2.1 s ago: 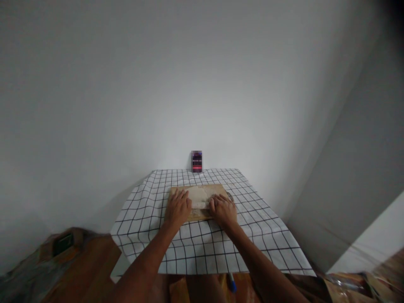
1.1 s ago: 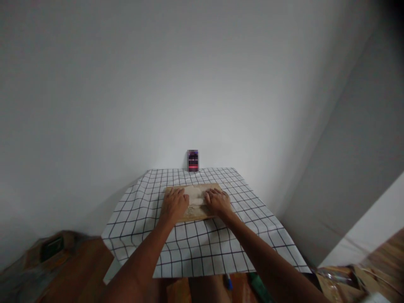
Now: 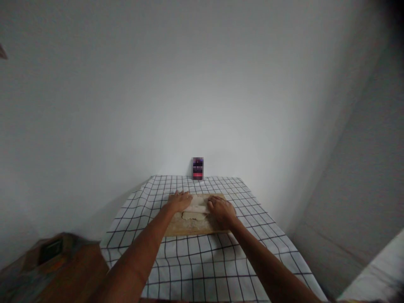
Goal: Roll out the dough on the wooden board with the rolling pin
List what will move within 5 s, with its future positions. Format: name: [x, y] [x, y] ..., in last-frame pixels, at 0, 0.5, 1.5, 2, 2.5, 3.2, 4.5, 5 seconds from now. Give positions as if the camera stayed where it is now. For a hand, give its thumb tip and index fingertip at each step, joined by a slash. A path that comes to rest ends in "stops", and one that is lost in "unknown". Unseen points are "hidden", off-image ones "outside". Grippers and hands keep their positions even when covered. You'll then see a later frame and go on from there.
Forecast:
left hand: [190, 197]/[191, 195] [188, 199]/[187, 195] [187, 201]/[187, 197] [187, 198]/[186, 194] [185, 207]/[186, 201] [185, 199]/[184, 196] stops
right hand: [210, 201]/[209, 204] [208, 200]/[209, 201] [208, 203]/[208, 208] [207, 204]/[208, 206] [208, 211]/[206, 208] [205, 194]/[206, 198] [209, 198]/[207, 202] [208, 196]/[208, 201]

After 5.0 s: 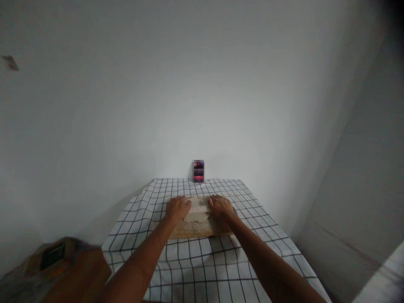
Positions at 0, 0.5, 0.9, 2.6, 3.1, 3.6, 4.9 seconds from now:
right hand: [210, 199]/[209, 204] [203, 192]/[203, 196] [200, 204]/[205, 205] unknown

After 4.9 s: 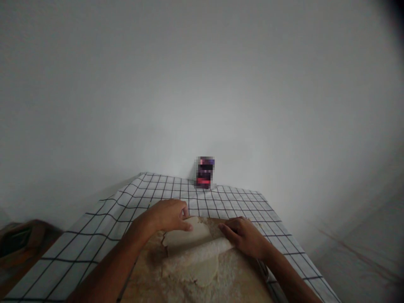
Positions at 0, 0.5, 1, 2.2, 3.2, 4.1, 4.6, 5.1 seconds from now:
floured wooden rolling pin: [203, 252] [202, 254] [201, 253] [198, 257] [198, 261] stops
right hand: [216, 224]/[236, 238] [216, 225]/[233, 239] [217, 225]/[233, 239] [215, 228]/[229, 244] [216, 228]/[229, 245] [216, 228]/[231, 241] [216, 228]/[231, 242] [215, 228]/[229, 245]

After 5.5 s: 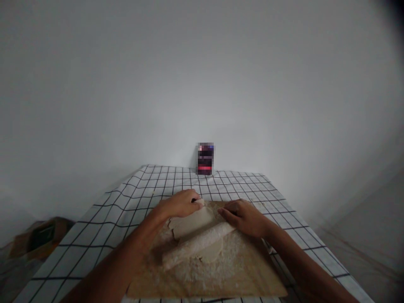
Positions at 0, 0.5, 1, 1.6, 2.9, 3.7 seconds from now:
floured wooden rolling pin: [201, 240] [204, 210] [205, 208] [208, 202] [208, 201] [206, 206]
left hand: [203, 207]/[197, 211] [196, 185]/[198, 190] [194, 190]/[197, 187] [200, 183]/[199, 181] [198, 183]/[195, 180] [190, 199]/[192, 191]
right hand: [216, 210]/[232, 223] [219, 195]/[227, 214] [215, 204]/[219, 218] [226, 198]/[221, 200] [224, 195]/[220, 194] unknown

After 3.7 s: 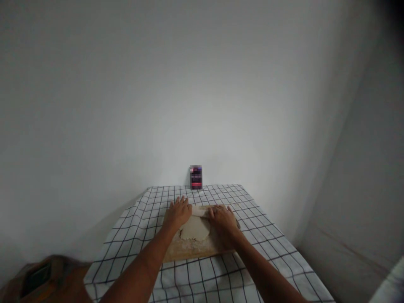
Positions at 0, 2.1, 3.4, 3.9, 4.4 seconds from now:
left hand: [189, 207]/[190, 202] [188, 201]/[186, 198] [192, 199]/[190, 198] [190, 197]/[187, 201] [188, 213]/[189, 216]

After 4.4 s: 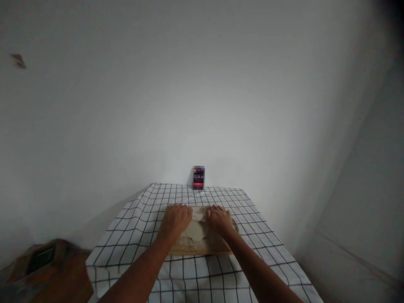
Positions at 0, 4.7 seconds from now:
right hand: [209, 212]/[207, 214] [207, 220]/[204, 217]

